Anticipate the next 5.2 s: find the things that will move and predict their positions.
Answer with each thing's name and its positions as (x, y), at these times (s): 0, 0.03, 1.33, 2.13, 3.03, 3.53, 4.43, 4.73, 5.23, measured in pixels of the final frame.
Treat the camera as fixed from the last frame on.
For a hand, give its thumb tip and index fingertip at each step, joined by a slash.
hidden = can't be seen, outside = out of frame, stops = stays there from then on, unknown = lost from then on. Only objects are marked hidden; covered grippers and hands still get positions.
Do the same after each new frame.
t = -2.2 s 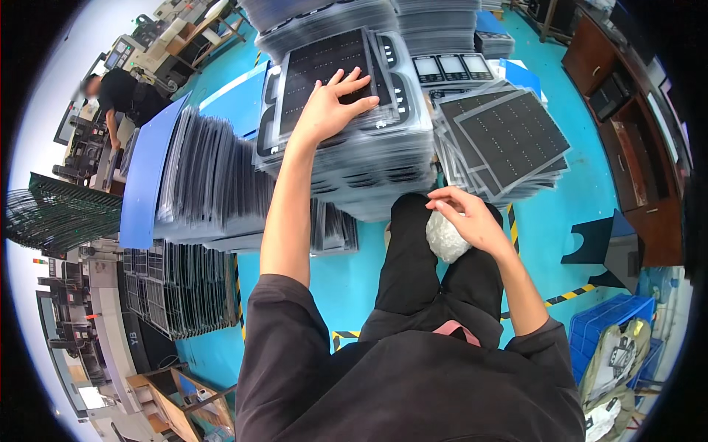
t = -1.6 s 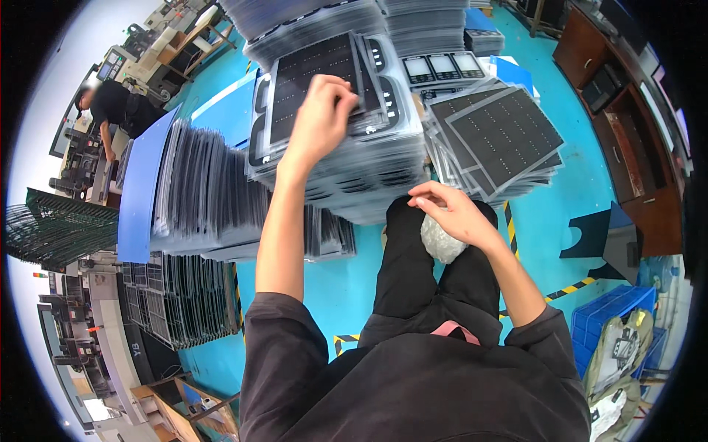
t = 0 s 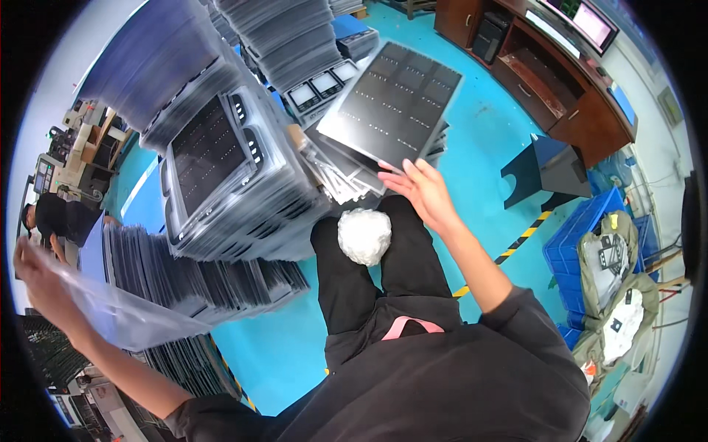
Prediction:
white ball of crumpled plastic film: (364, 235) (364, 235) (364, 235) (364, 235) (364, 217) (372, 224) (367, 252) (372, 257) (372, 257)
black printed sheet with gray border: (392, 106) (393, 107) (368, 123) stops
clear plastic film: (124, 309) (131, 310) (317, 250) (346, 208) (370, 212) hidden hidden hidden hidden
left hand: (37, 244)/(27, 238) (40, 236)/(31, 228) (276, 197)/(274, 186) (296, 225)/(294, 223) (379, 211)/(342, 205) (365, 220)/(352, 215) (367, 237)/(340, 226) (358, 242)/(352, 242) (386, 271)/(350, 238)
right hand: (410, 158)/(399, 164) (403, 159)/(394, 173) (354, 248)/(348, 236) (390, 220)/(367, 204) (381, 222)/(380, 205) (380, 223)/(391, 200) (383, 217)/(371, 223) (377, 225)/(371, 234) (377, 247)/(373, 233)

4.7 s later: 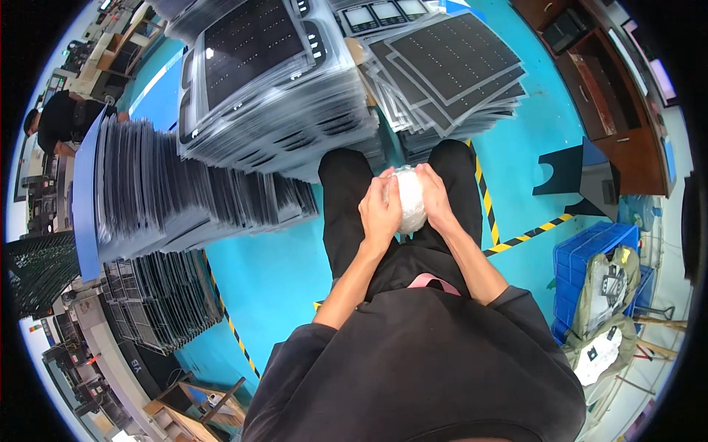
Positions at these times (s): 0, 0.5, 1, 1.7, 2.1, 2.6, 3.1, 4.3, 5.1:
white ball of crumpled plastic film: (407, 200) (406, 200) (406, 183) (395, 178) (407, 180) stops
black printed sheet with gray border: (251, 49) (251, 49) (251, 49) (233, 42) (246, 45) (251, 33) (246, 38) (245, 39) (242, 46)
left hand: (397, 180)/(389, 178) (418, 220)/(388, 174) (397, 207)/(392, 160) (291, 58)/(279, 29) (330, 55)/(315, 27) (340, 46)/(321, 16) (336, 50)/(314, 21) (325, 53)/(304, 29) (295, 36)/(292, 30)
right hand: (420, 167)/(410, 176) (414, 190)/(413, 174) (429, 180)/(426, 162) (415, 164)/(410, 148) (407, 146)/(395, 136) (399, 81)/(378, 62) (497, 171)/(465, 92) unknown

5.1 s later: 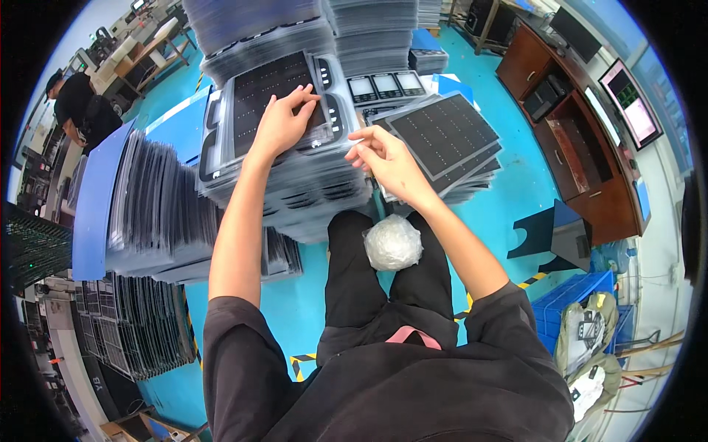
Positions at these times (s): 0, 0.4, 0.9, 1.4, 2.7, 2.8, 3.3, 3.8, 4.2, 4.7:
black printed sheet with gray border: (274, 104) (280, 101) (279, 101) (277, 101) (288, 112) (282, 105) (324, 206) (464, 195) (466, 113) (466, 113)
clear plastic film: hidden hidden hidden hidden hidden hidden (216, 139) (171, 161) (281, 194) (368, 265)
left hand: (322, 106)/(318, 99) (332, 121)/(327, 120) (331, 121)/(325, 120) (328, 124)/(320, 125) (319, 112)/(311, 112) (309, 113)/(304, 116) (145, 81)/(140, 61) (95, 109)/(94, 89) (229, 90)/(238, 56) (350, 182)/(399, 164)
right hand: (360, 148)/(352, 140) (358, 131)/(353, 128) (354, 132)/(354, 119) (347, 137)/(349, 125) (321, 110)/(311, 123) (323, 125)/(317, 135) (384, 266)/(374, 251) (490, 260)/(480, 251) (432, 212)/(440, 232) (422, 283)/(381, 264)

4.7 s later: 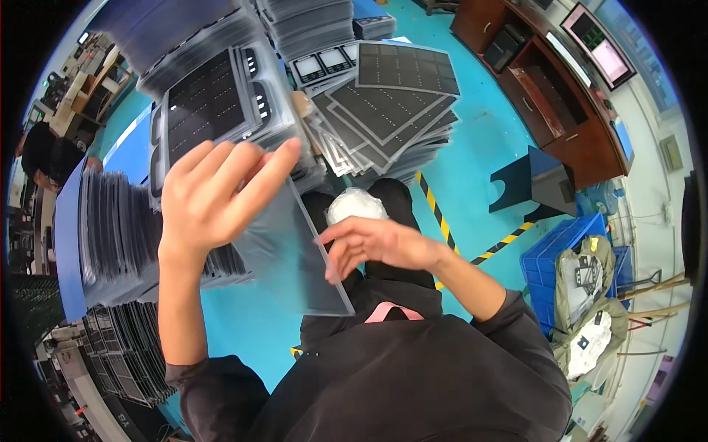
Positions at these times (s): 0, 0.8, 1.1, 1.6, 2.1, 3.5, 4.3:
white ball of crumpled plastic film: (356, 214) (355, 218) (355, 216) (346, 216) (353, 226) (359, 229) (365, 232)
black printed sheet with gray border: (407, 69) (407, 69) (407, 69) (407, 69) (407, 69) (387, 107) (385, 107)
clear plastic film: (290, 252) (340, 223) (337, 219) (338, 213) (357, 230) hidden hidden
left hand: (259, 169)/(295, 136) (330, 272)/(333, 241) (329, 237)/(322, 236) (339, 231)/(327, 221) (338, 208)/(337, 200) (374, 236)/(339, 200) (380, 241)/(337, 216)
right hand: (362, 260)/(319, 246) (387, 243)/(389, 235) (369, 224)/(373, 207) (347, 238)/(343, 196) (346, 241)/(352, 203) (406, 137)/(398, 126) (389, 203)/(369, 202)

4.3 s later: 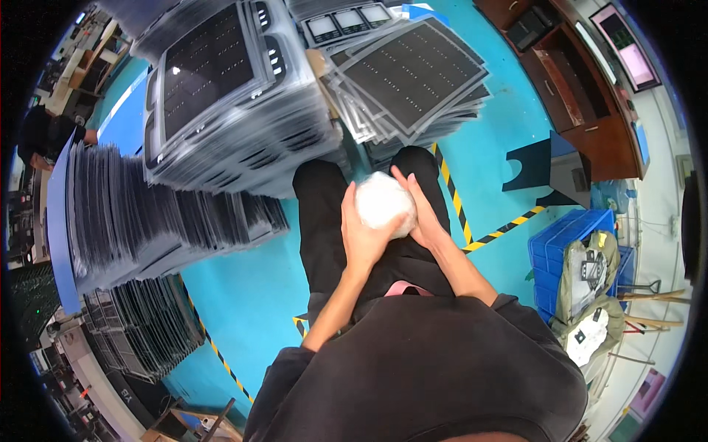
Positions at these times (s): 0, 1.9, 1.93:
left hand: (400, 217)/(353, 186) (254, 80)/(249, 47) (255, 79)/(250, 47)
right hand: (411, 175)/(388, 173) (404, 179)/(410, 176) (404, 179)/(410, 177)

